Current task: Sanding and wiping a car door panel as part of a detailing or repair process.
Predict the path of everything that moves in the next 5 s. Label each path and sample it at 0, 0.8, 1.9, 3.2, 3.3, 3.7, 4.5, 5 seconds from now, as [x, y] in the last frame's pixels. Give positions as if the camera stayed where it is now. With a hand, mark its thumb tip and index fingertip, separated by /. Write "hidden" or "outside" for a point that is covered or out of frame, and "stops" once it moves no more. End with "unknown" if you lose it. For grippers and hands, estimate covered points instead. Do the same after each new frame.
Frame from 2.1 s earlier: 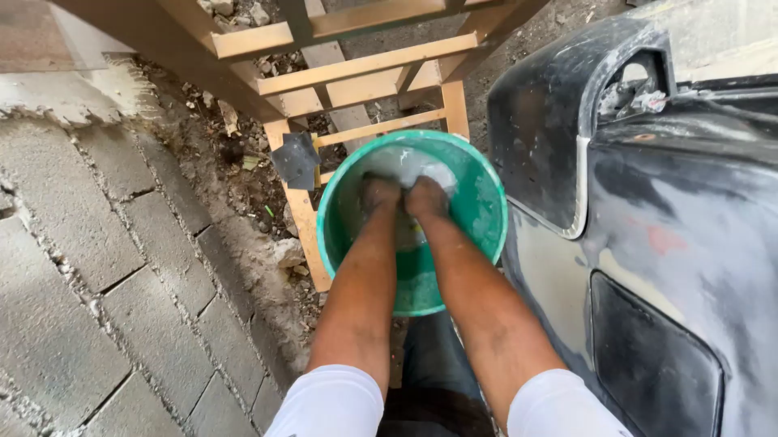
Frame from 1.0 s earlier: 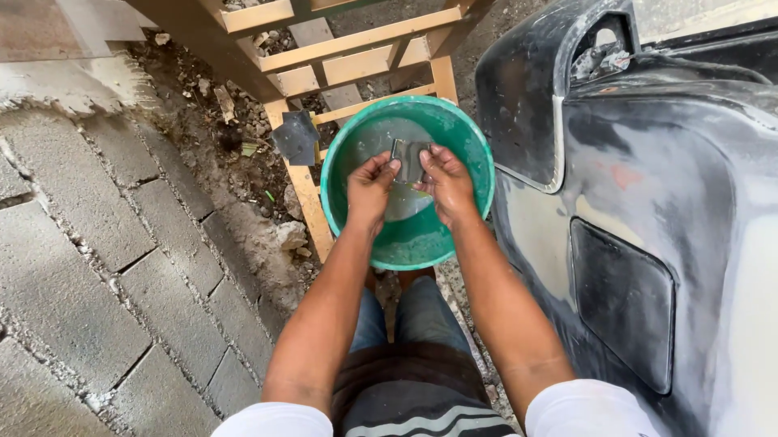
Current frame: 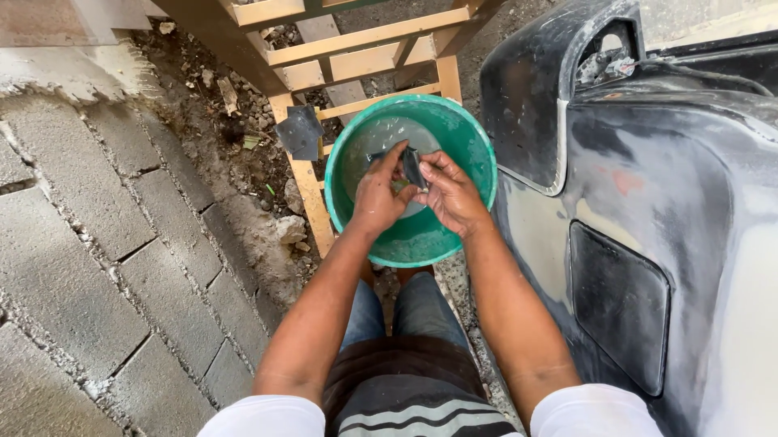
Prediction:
worn dark gray sandpaper piece: [412, 168] [410, 163] [316, 170] [308, 193] stops
gray speckled sandpaper sheet: [299, 134] [299, 134] [299, 134] [298, 134] [299, 135] [277, 143] [400, 185] [416, 184]
left hand: [416, 193]/[407, 140] [414, 190]/[389, 143] [299, 190]/[288, 177] [298, 144]/[273, 139] [297, 147]/[285, 147] [275, 157]/[276, 159] [387, 199]/[377, 204] [399, 195]/[393, 187]
right hand: [427, 164]/[422, 162] [429, 151]/[426, 146] [316, 185]/[309, 157] [329, 167]/[329, 140] [331, 168]/[329, 141] [333, 166]/[332, 142] [435, 184]/[418, 167] [452, 179]/[444, 172]

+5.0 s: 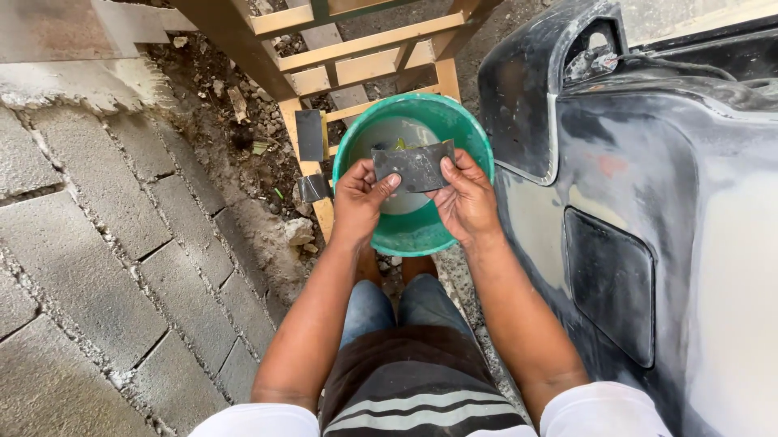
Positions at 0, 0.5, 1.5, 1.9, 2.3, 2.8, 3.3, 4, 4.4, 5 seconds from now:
left hand: [398, 178]/[392, 172] [393, 180]/[390, 169] [396, 172]/[383, 150] [397, 173]/[383, 154] [393, 178]/[392, 164] [396, 184]/[395, 175] [404, 186]/[406, 169] [405, 172]/[383, 161] [402, 169]/[380, 153] [406, 174]/[379, 152]
right hand: [448, 161]/[439, 154] [449, 161]/[443, 146] [432, 158]/[428, 149] [429, 158]/[426, 150] [432, 161]/[431, 152] [433, 175]/[425, 171] [436, 176]/[427, 173] [438, 155]/[421, 156] [433, 155]/[424, 158] [425, 162]/[418, 152]

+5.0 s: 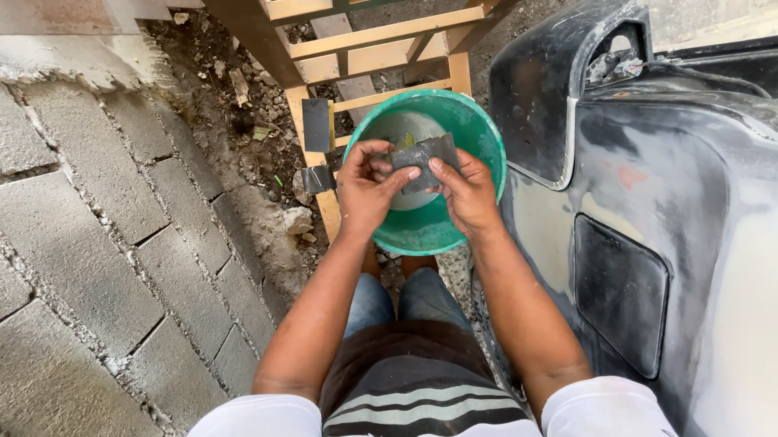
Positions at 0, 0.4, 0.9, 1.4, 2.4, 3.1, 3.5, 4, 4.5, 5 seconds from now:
gray speckled sandpaper sheet: [423, 163] [421, 158] [420, 159] [414, 160] [419, 175] [447, 154] [427, 145] [425, 154] [424, 164] [427, 174]
yellow cloth: [407, 141] [407, 141] [407, 141] [407, 141] [407, 141] [434, 163] [425, 149] [426, 137] [410, 152] [450, 281]
left hand: [416, 173]/[390, 149] [400, 168]/[384, 157] [399, 168]/[393, 156] [404, 167]/[400, 160] [408, 171]/[414, 162] [422, 173]/[419, 158] [423, 151]/[417, 146] [421, 154]/[418, 148] [416, 143]/[376, 123] [409, 148]/[412, 150]
right hand: [436, 162]/[430, 151] [438, 157]/[437, 148] [433, 157]/[429, 150] [428, 160]/[437, 145] [435, 186]/[437, 176] [459, 151]/[456, 153] [433, 145]/[430, 145] [424, 149]/[422, 150] [432, 152]/[425, 151] [438, 175]/[439, 176]

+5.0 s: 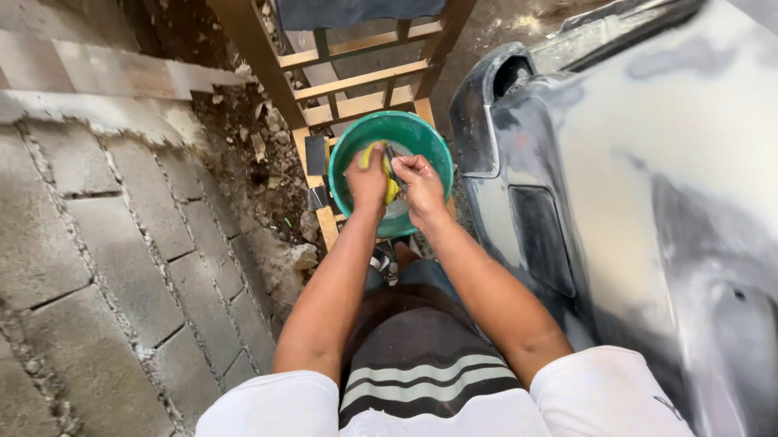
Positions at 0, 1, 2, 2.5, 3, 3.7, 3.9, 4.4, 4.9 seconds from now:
gray speckled sandpaper sheet: [391, 163] [492, 241] outside outside outside outside outside outside outside
yellow cloth: [382, 170] [481, 271] outside outside outside outside outside outside outside
left hand: [377, 146]/[381, 150] [473, 209]/[479, 207] outside outside outside outside outside outside outside
right hand: [398, 162]/[401, 164] [510, 248]/[503, 241] outside outside outside outside outside outside outside

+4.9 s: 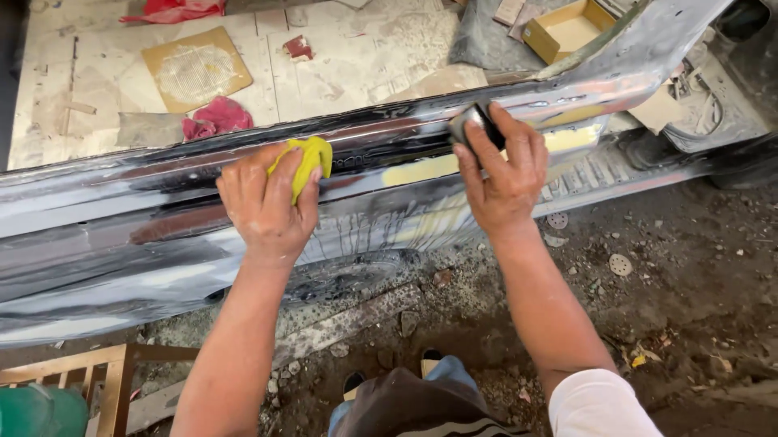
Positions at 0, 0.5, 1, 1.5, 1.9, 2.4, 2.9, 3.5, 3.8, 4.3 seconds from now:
gray speckled sandpaper sheet: [477, 126] [619, 133] [648, 115] [457, 123] [485, 127] [433, 145] [414, 147] [387, 152] [373, 151] [342, 161]
yellow cloth: [306, 161] [560, 95] [597, 97] [346, 142] [312, 152] [226, 162] [223, 164] [222, 162] [222, 161] [247, 149]
left hand: [315, 166]/[298, 152] [555, 121]/[555, 97] [579, 122]/[595, 96] [350, 148]/[337, 135] [320, 156]/[308, 145] [235, 157]/[214, 156] [236, 159]/[209, 151] [229, 160]/[209, 152] [228, 159]/[204, 156] [250, 134]/[226, 132]
right hand: [459, 145]/[472, 120] [597, 151]/[611, 134] [633, 133]/[649, 115] [436, 144]/[448, 124] [465, 148]/[471, 138] [443, 159]/[429, 156] [417, 172]/[402, 160] [391, 166]/[379, 157] [398, 168]/[377, 159] [377, 173]/[351, 172]

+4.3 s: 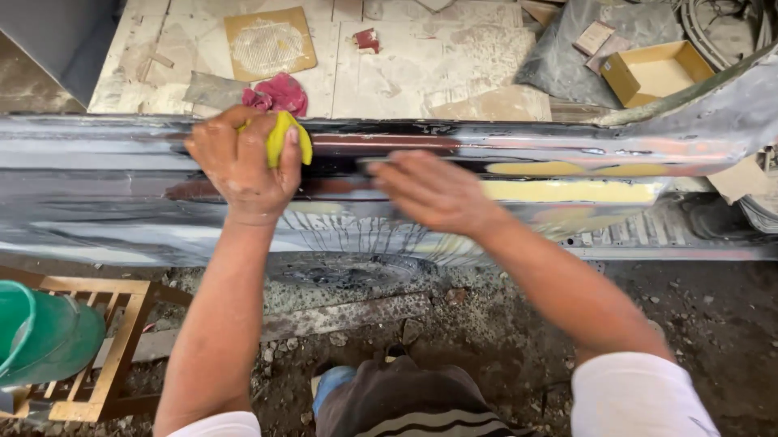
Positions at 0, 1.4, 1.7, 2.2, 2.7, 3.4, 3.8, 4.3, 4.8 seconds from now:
gray speckled sandpaper sheet: [374, 166] [580, 201] [517, 202] [576, 199] [585, 197] [599, 199] [607, 199] [594, 197] [560, 191]
yellow cloth: [284, 137] [377, 196] [480, 193] [475, 195] [454, 198] [483, 196] [430, 193] [414, 191] [414, 190]
left hand: [290, 123]/[268, 117] [377, 206]/[374, 190] [473, 207]/[477, 188] [469, 207]/[471, 190] [452, 208]/[449, 194] [485, 199]/[480, 190] [431, 197]/[426, 186] [417, 194]/[409, 186] [418, 193]/[409, 185]
right hand: [406, 185]/[380, 179] [561, 207]/[575, 199] [505, 209]/[514, 198] [557, 205]/[566, 194] [568, 209]/[577, 198] [574, 208]/[592, 199] [578, 203]/[590, 196] [576, 200]/[591, 193] [542, 201]/[555, 195]

